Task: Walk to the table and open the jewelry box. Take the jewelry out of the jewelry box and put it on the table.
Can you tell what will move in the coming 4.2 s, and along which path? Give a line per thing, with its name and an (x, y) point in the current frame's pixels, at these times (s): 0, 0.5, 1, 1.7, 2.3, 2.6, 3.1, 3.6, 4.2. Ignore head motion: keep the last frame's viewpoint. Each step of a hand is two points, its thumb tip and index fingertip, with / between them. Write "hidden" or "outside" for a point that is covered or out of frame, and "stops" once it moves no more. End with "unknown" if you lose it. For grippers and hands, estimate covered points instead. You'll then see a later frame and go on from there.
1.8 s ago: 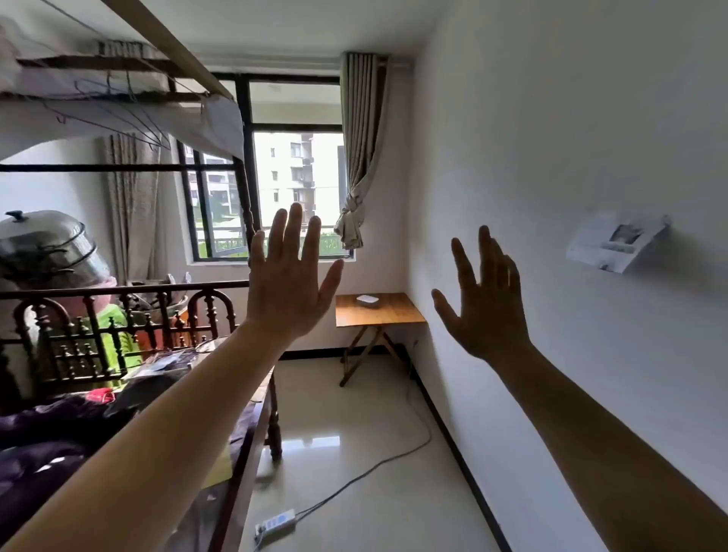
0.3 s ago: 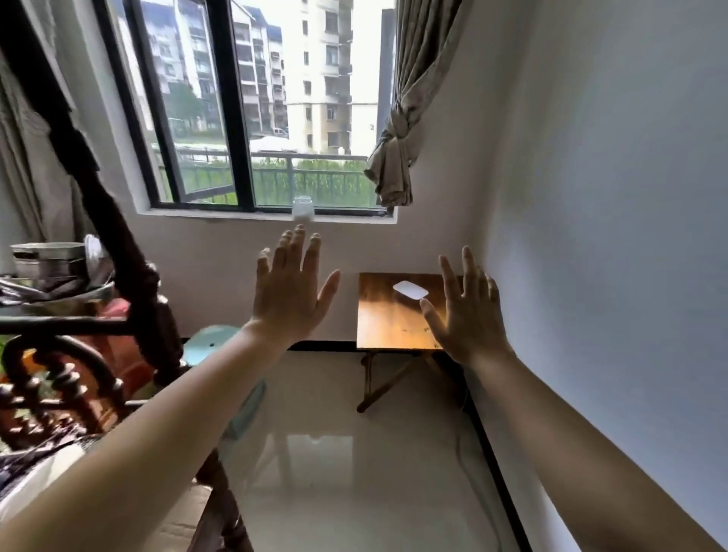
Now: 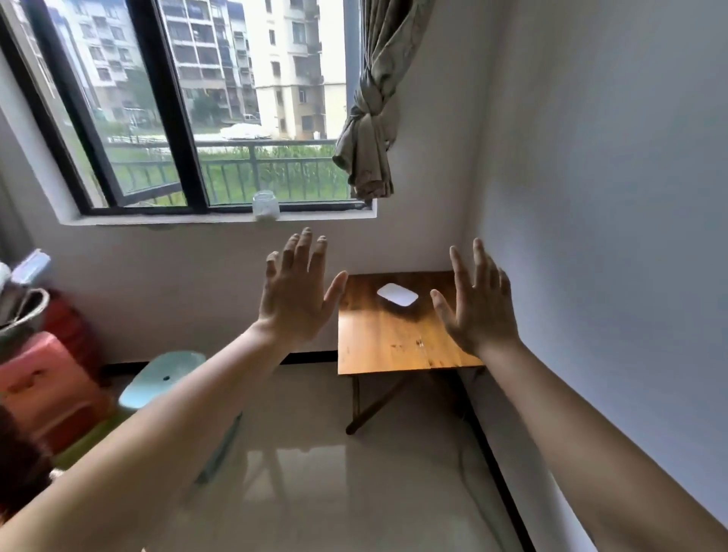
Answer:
clear jewelry box with white lid: (397, 296) (397, 296) (397, 296) (397, 296) (400, 296) (401, 298) (400, 285) (398, 283) (392, 271)
left hand: (342, 273)/(319, 242) (361, 230)/(350, 215) (370, 225)/(367, 218) (385, 256)/(383, 255) (390, 297)/(391, 287) (386, 310)/(396, 291) (394, 279)/(395, 284) (386, 284)/(391, 284) (375, 285)/(376, 285)
right hand: (434, 291)/(456, 247) (414, 234)/(427, 210) (409, 234)/(422, 220) (411, 267)/(424, 260) (411, 310)/(419, 310) (412, 311)/(422, 310) (414, 304)/(419, 309) (409, 311)/(414, 308) (398, 292)/(401, 290)

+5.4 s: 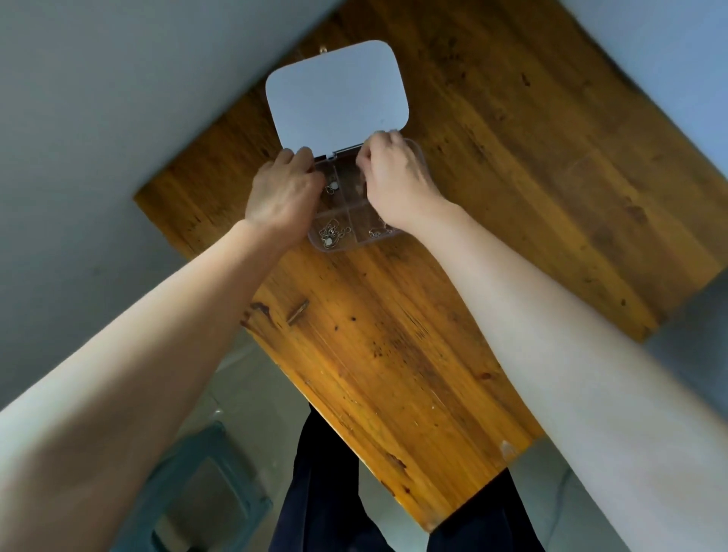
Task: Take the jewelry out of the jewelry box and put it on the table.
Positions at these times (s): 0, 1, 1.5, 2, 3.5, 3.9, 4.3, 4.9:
silver necklace with round pendant: (330, 186) (337, 194) (374, 313) stops
thin silver necklace with small charm: (362, 182) (475, 190) (449, 247) (407, 308) stops
silver necklace with round pendant: (332, 233) (332, 233) (332, 233) (332, 233) hidden (338, 241) (334, 229) (349, 264)
silver link chain necklace: (380, 231) (380, 231) (380, 231) (380, 231) hidden (384, 228) (397, 207) (434, 300)
left hand: (301, 193)/(306, 180) (333, 195)/(336, 188) (354, 302)/(353, 299) (336, 297)/(343, 298) (335, 246)/(324, 243) (335, 249)/(333, 238) (342, 234)/(334, 235) (354, 267)/(353, 266)
right hand: (372, 159)/(368, 152) (478, 181)/(457, 172) (457, 241)/(435, 225) (420, 288)/(406, 266) (390, 236)/(373, 224) (366, 234)/(382, 231) (411, 203)/(428, 213) (413, 298)/(420, 286)

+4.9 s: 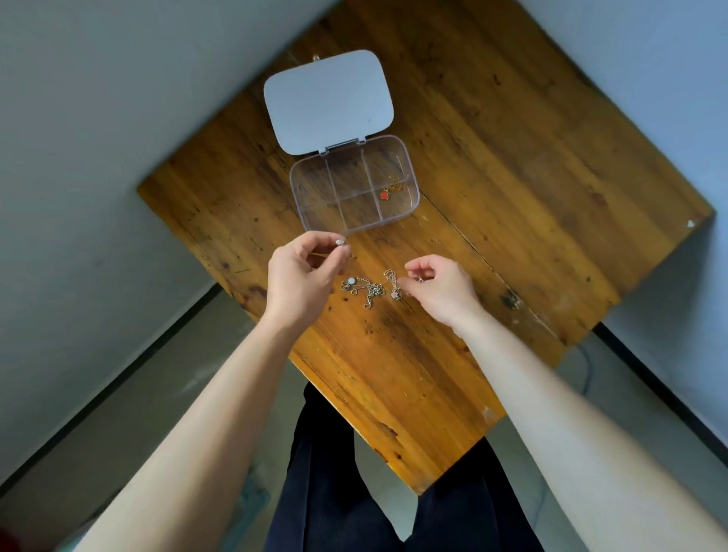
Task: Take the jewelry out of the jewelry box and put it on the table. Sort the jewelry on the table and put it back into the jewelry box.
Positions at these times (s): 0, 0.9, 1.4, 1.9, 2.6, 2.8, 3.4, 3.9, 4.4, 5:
silver necklace with round pendant: (340, 244) (365, 260) stops
silver link chain necklace: (419, 278) (413, 283) (413, 283) (413, 283) (413, 283) (413, 283) (413, 283) (413, 283) (408, 304) (405, 320)
gold necklace with red pendant: (390, 190) hidden hidden hidden (388, 215) (390, 198) (407, 264) stops
left hand: (345, 246)/(344, 246) (338, 274)/(328, 215) (333, 271)/(327, 215) (333, 271)/(328, 215) (340, 272)/(329, 215) (337, 271)/(329, 215) (332, 270)/(331, 214) (339, 309)/(333, 257) (354, 340)/(364, 298) (369, 273)/(354, 252)
right hand: (400, 277)/(406, 267) (404, 215)/(386, 190) (399, 215)/(395, 204) (401, 215)/(393, 196) (381, 221)/(388, 215) (390, 198)/(395, 198) (417, 266)/(419, 253) (415, 306)/(419, 289) (411, 322)/(415, 317) (408, 330)/(413, 329)

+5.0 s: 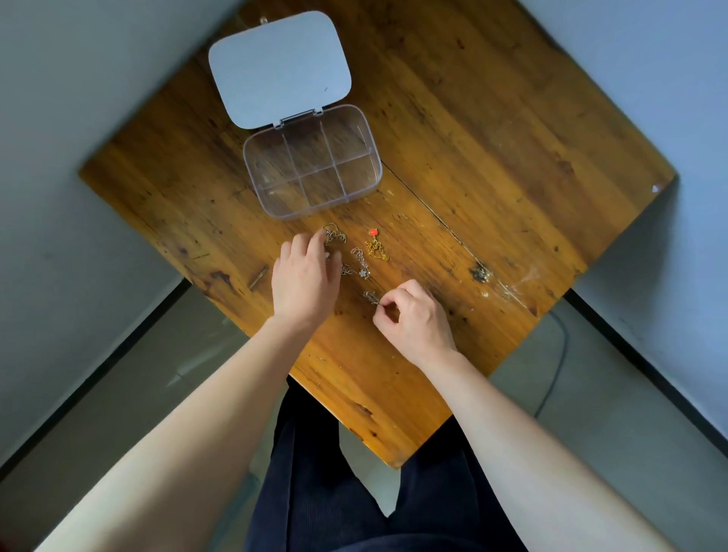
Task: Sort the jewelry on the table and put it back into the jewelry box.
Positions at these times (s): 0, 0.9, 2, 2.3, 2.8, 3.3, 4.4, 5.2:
silver necklace with round pendant: (346, 271) (346, 271) (346, 271) (346, 271) (346, 271) (346, 271) (291, 225) (201, 72)
thin silver necklace with small charm: (362, 264) (362, 264) (362, 264) (362, 264) (362, 264) (362, 264) (354, 208) (306, 153)
silver necklace with round pendant: (333, 236) (329, 231) (252, 195) (253, 193) (285, 200) stops
silver link chain necklace: (373, 298) (413, 272) (325, 120) (322, 149) (319, 184) (326, 191) stops
left hand: (334, 251)/(318, 231) (311, 220)/(319, 220) (225, 165)/(229, 159) (225, 162)/(229, 155) (267, 175)/(271, 172) (309, 266)/(304, 242) (277, 210)/(278, 205) (164, 29)/(158, 9)
right hand: (377, 309)/(383, 307) (423, 251)/(431, 266) (320, 101)/(306, 111) (312, 169)/(297, 160) (335, 179)/(310, 164) (358, 263)/(357, 241) (367, 177)/(361, 179) (305, 124)/(304, 142)

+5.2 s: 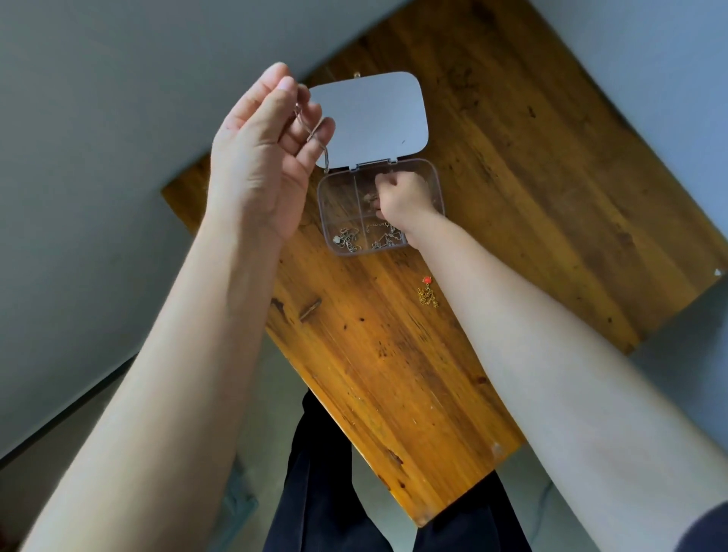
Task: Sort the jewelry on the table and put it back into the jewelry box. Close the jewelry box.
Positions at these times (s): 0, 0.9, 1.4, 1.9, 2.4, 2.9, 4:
clear jewelry box with white lid: (373, 167) (373, 167) (373, 167) (373, 167) (373, 167) (373, 167) (383, 202)
silver necklace with round pendant: (313, 132) (341, 188) (341, 203) (341, 203) (341, 203) (341, 203) hidden
gold necklace with red pendant: (427, 291) (427, 291) (427, 291) (452, 282) (593, 224) (580, 230) (580, 230)
left hand: (295, 98)/(294, 81) (340, 184)/(343, 176) (354, 250)/(349, 237) (401, 307)/(407, 280) (471, 282)/(474, 250) (439, 187)/(438, 182) (321, 185)/(317, 179)
right hand: (381, 174)/(375, 189) (407, 228)/(400, 219) (439, 266)/(450, 248) (456, 286)/(454, 282) (587, 229)/(584, 229) (506, 170)/(500, 173) (448, 162)/(442, 157)

